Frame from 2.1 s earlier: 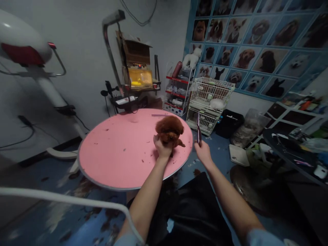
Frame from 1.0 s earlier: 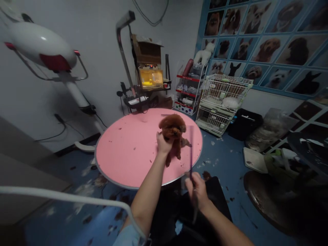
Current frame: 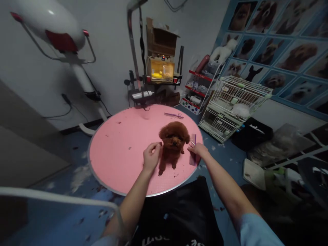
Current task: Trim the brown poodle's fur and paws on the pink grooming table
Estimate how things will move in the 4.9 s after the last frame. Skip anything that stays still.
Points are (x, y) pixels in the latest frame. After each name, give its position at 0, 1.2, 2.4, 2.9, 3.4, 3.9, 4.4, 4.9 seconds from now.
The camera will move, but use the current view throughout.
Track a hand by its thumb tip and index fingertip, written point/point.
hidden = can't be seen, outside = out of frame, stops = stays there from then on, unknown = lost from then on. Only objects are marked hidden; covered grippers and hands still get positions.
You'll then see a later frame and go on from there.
brown poodle: (173, 142) (183, 141) (183, 139) (177, 139) stops
purple grooming comb: (193, 149) (198, 160) (198, 161) (197, 152) stops
curved silver scissors: (194, 145) (208, 166) (197, 168) (195, 161) (199, 168) (202, 164) (200, 161) (198, 161)
left hand: (163, 145)/(163, 145) (187, 143)/(188, 142) (186, 139)/(190, 139) (182, 138)/(184, 138) (181, 138)/(183, 139) (182, 137)/(183, 138) stops
right hand: (189, 148)/(194, 149) (190, 155)/(184, 156) (194, 155)/(195, 160) (197, 171)/(193, 173) (195, 173)/(202, 177) (217, 180)/(197, 173) (211, 178)/(194, 170) (209, 179)/(193, 170)

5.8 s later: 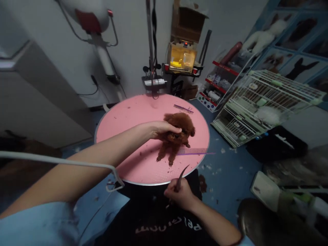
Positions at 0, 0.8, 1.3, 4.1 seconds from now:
brown poodle: (177, 134) (189, 134) (187, 134) hidden
curved silver scissors: (179, 182) (153, 163) (156, 160) (171, 163)
left hand: (185, 134)/(189, 135) (193, 138)/(197, 137) (194, 138)/(195, 136) unknown
right hand: (163, 191)/(171, 195) (142, 175)/(146, 164) (146, 169)/(150, 160) (171, 173)/(169, 162)

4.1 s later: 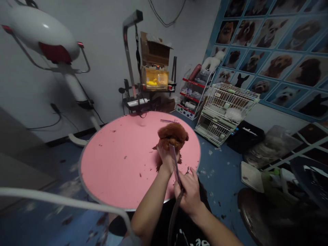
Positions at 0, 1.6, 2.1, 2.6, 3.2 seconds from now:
curved silver scissors: (177, 171) (196, 173) (192, 157) (195, 157) (194, 147)
right hand: (179, 181)/(175, 170) (203, 189)/(198, 185) (202, 171)/(196, 169) (205, 167)/(198, 166) (206, 162)/(200, 158)

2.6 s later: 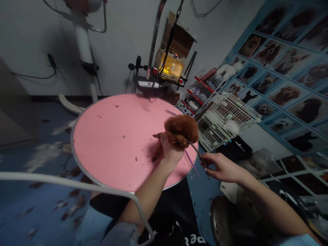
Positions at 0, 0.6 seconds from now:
curved silver scissors: (200, 156) (202, 147)
right hand: (207, 169)/(201, 166) (211, 164)/(205, 159)

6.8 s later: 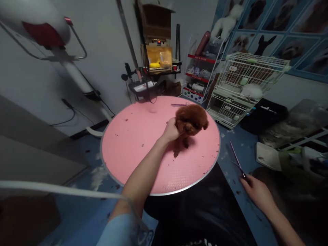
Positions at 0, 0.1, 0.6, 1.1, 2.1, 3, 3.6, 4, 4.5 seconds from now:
brown poodle: (189, 124) (189, 125) (186, 122) (183, 120) (192, 122) (194, 128) (196, 131) (199, 127) (199, 126)
purple grooming comb: (236, 159) (219, 169) (190, 167) (194, 158) (204, 158) stops
curved silver scissors: (243, 176) (235, 191) (205, 176) (205, 161) (191, 165) (201, 183) (203, 180) (214, 165) (208, 168)
left hand: (189, 128)/(184, 122) (189, 128)/(185, 121) (191, 121)/(189, 119) (185, 129)/(184, 133) (184, 124)/(186, 136) (194, 134)/(187, 144) (192, 133)/(184, 142) (195, 128)/(187, 138) (193, 126)/(187, 136)
right hand: (238, 182)/(236, 186) (233, 187)/(234, 193) (210, 164)/(209, 168) (209, 159)/(210, 164) (203, 174)/(195, 165) (199, 209)/(197, 197) (204, 203)/(198, 191) (219, 179)/(215, 176) (217, 185)/(207, 177)

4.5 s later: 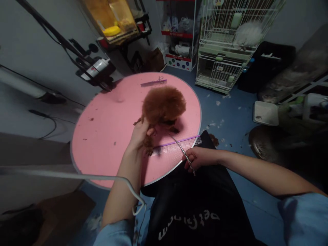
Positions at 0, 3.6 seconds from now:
brown poodle: (162, 111) (152, 136)
curved silver scissors: (184, 154) (198, 179)
left hand: (152, 114)/(149, 127) (147, 156)/(143, 168)
right hand: (192, 170)/(184, 164) (210, 191)/(195, 187)

